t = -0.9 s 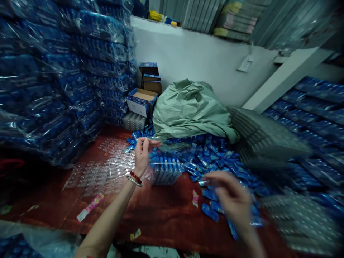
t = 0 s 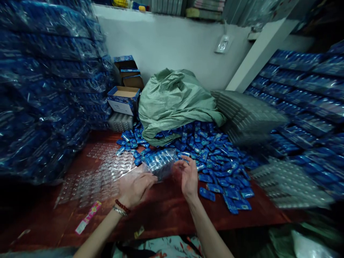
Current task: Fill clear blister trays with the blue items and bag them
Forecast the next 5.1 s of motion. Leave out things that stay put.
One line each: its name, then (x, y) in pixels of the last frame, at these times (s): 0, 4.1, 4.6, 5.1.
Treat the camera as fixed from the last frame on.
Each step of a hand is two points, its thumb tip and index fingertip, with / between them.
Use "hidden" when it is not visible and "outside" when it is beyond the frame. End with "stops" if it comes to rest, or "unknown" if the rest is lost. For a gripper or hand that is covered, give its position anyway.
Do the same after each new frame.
left hand: (150, 183)/(158, 181) outside (83, 191)/(63, 189) outside

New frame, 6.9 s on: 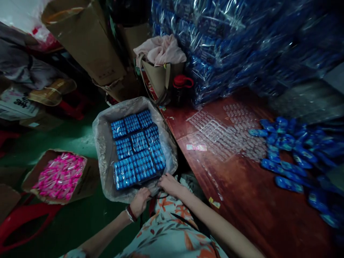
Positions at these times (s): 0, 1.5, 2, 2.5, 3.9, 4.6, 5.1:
plastic-lined box of filled trays: (134, 149) (138, 145) (137, 153) (138, 150) (219, 164) stops
left hand: (149, 196)/(151, 200) (161, 173)/(167, 164) (132, 163)/(130, 155) (134, 156)/(128, 146) (280, 211)/(293, 208) (328, 226)/(337, 228) (334, 239)/outside
right hand: (162, 187)/(160, 189) (180, 163)/(175, 159) (186, 164)/(178, 158) (180, 176)/(179, 165) outside outside outside

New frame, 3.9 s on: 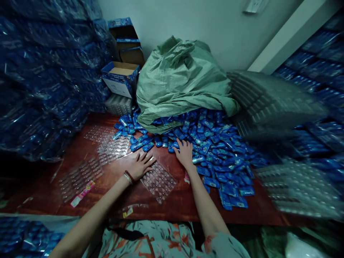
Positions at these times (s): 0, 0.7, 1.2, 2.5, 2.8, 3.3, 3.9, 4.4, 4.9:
small blue packaged item: hidden hidden hidden hidden (159, 153) (146, 164) (152, 172) (152, 175) (152, 179)
small blue packaged item: hidden hidden hidden (177, 172) (170, 167) (162, 173) (159, 174) (157, 177) (160, 184)
left hand: (152, 168)/(155, 159) (158, 158)/(161, 154) (167, 157)/(167, 146) (164, 142)/(167, 136) (160, 149)/(160, 144) (145, 164)/(146, 162) (147, 174)/(151, 172) (148, 181)/(155, 175) (154, 121)/(140, 115)
right hand: (176, 146)/(179, 138) (183, 155)/(180, 153) (171, 158)/(170, 152) (181, 161)/(183, 171) (173, 165)/(173, 163) (169, 177)/(165, 169) (169, 178)/(162, 172) (160, 185)/(157, 177) (198, 127)/(201, 120)

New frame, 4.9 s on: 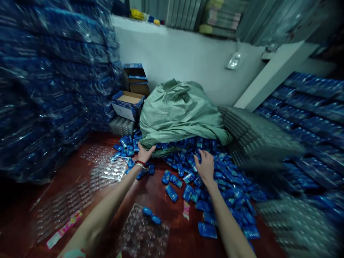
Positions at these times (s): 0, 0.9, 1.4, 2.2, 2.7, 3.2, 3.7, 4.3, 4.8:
green woven sack: (180, 116) (181, 115) (179, 117) (192, 119) (190, 119) (192, 110) (198, 110) (194, 118) (194, 118)
left hand: (154, 146)/(141, 138) (148, 138)/(145, 133) (148, 134)/(140, 130) (150, 124)/(150, 123) (151, 134)/(143, 124) (155, 117)/(157, 117) (158, 110)/(157, 109) (123, 178)/(125, 176) (142, 196)/(142, 190)
right hand: (196, 155)/(198, 148) (153, 110)/(152, 110) (155, 94)/(156, 97) (215, 91)/(216, 98) (179, 140)/(177, 127) (182, 108)/(183, 113) (181, 104)/(182, 105) (194, 171)/(192, 165) (156, 201)/(164, 197)

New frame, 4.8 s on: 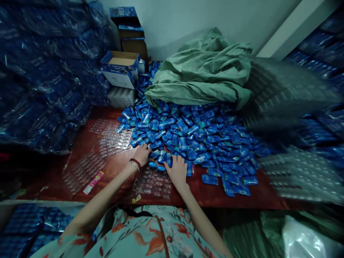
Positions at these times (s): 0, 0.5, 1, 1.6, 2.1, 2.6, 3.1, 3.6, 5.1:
small blue packaged item: hidden (136, 167) (152, 171) stops
small blue packaged item: (169, 161) (174, 177) (164, 174) stops
small blue packaged item: hidden hidden hidden hidden hidden (145, 152) (141, 183) (152, 176) (159, 167)
small blue packaged item: hidden (162, 156) (162, 156) (162, 156) (162, 156) (161, 160) (172, 182) (161, 180) (166, 168)
left hand: (152, 158)/(151, 153) (133, 173)/(136, 167) (150, 184)/(157, 177) (148, 180)/(154, 173) (143, 174)/(149, 166) (147, 156)/(145, 147) (136, 195)/(140, 186) (149, 190)/(155, 184) (144, 183)/(149, 179)
right hand: (165, 161)/(172, 158) (178, 181)/(176, 171) (167, 180)/(160, 176) (175, 180)/(164, 173) (165, 180)/(160, 173) (164, 158)/(158, 156) (175, 186)/(175, 181) (166, 187)/(161, 181) (172, 187)/(164, 182)

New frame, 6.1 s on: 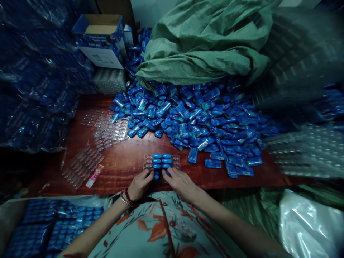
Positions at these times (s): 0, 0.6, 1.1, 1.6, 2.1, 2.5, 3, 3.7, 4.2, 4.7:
clear blister tray: (162, 168) (162, 168) (162, 168) (162, 168) (162, 168) (162, 168) (166, 161) (162, 163) stops
small blue packaged item: (156, 174) (159, 166) stops
small blue packaged item: (167, 173) (169, 166) stops
small blue packaged item: hidden (141, 132) (140, 140) (152, 174) (160, 176) (159, 173) (159, 167) (159, 171) stops
small blue packaged item: (192, 156) (192, 156) (191, 158) (175, 173) (170, 172) stops
small blue packaged item: hidden hidden (159, 134) (159, 134) (159, 134) (159, 134) (159, 134) (156, 136) (150, 138) (151, 177)
small blue packaged item: (213, 163) (213, 163) (213, 163) (213, 163) (213, 163) (213, 163) (213, 163) (197, 169) (173, 180) (167, 180)
left hand: (150, 178)/(157, 174) (143, 153)/(142, 148) (139, 143)/(139, 138) (147, 180)/(151, 172) (155, 182)/(163, 173) (154, 179)/(161, 174) (153, 162)/(156, 153) (150, 143)/(159, 139) (148, 143)/(150, 136) (145, 184)/(149, 177)
right hand: (170, 178)/(162, 173) (174, 172)/(169, 161) (189, 159)/(193, 153) (181, 178)/(175, 169) (174, 176)/(167, 173) (174, 178)/(166, 173) (180, 175)/(175, 164) (198, 173)/(196, 168) (179, 181)/(170, 177) (175, 184)/(165, 176)

